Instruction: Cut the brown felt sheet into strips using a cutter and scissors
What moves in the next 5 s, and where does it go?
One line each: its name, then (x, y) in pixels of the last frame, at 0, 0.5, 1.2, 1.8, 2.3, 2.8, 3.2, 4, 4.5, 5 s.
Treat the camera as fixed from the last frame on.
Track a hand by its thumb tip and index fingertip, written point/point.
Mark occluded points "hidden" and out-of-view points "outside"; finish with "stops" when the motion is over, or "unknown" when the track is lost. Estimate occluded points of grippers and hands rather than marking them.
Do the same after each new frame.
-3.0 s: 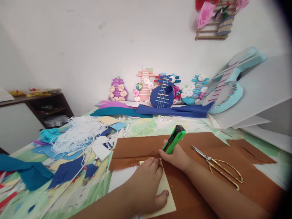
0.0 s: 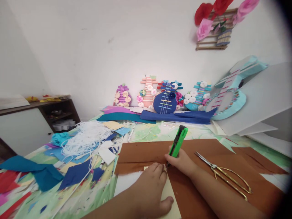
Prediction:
green and black utility cutter: (177, 144) (173, 146) (173, 146) (177, 142) (183, 146) (178, 146) (178, 146) (175, 149) (181, 148) (178, 153)
right hand: (165, 156)/(171, 158) (164, 160)/(171, 161) (162, 160)/(169, 161) (163, 154)/(171, 157) (170, 153)/(175, 160) (166, 158)/(172, 164) (167, 158)/(172, 165) (165, 162)/(172, 164) (166, 160)/(172, 163) (165, 163)/(172, 166)

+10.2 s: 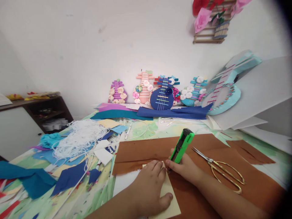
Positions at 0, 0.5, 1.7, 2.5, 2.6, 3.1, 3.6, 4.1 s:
green and black utility cutter: (182, 147) (177, 145) (178, 149) (177, 149) (179, 149) (179, 148) (192, 154) (198, 157)
right hand: (165, 161)/(171, 164) (165, 160)/(171, 164) (164, 162)/(172, 165) (164, 163)/(172, 166) (164, 163)/(173, 166) (166, 163)/(174, 167) (174, 165)/(176, 168) (175, 163)/(179, 167)

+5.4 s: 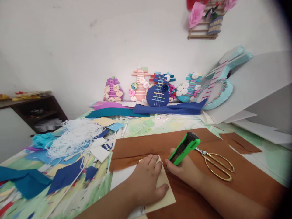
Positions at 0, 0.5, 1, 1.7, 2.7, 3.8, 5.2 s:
green and black utility cutter: (184, 149) (182, 152) (182, 148) (182, 147) (179, 150) (178, 151) (177, 152)
right hand: (166, 160)/(173, 163) (164, 163)/(171, 164) (165, 159)/(172, 163) (165, 159)/(173, 163) (163, 163)/(171, 166) (163, 164)/(173, 169) (164, 168)/(172, 171)

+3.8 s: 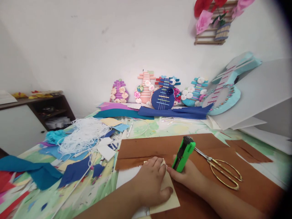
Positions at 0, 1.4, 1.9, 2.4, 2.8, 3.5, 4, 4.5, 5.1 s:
right hand: (168, 167)/(177, 173) (168, 171)/(177, 174) (170, 167)/(178, 171) (169, 174)/(177, 177) (169, 171)/(178, 175) (169, 169)/(179, 172) (169, 173)/(177, 176) (169, 170)/(178, 173) (169, 169)/(179, 174)

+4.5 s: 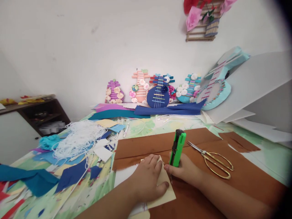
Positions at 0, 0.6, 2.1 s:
green and black utility cutter: (177, 150) (178, 149) (186, 155)
right hand: (165, 166)/(174, 168) (165, 165)/(174, 168) (169, 171)/(179, 173)

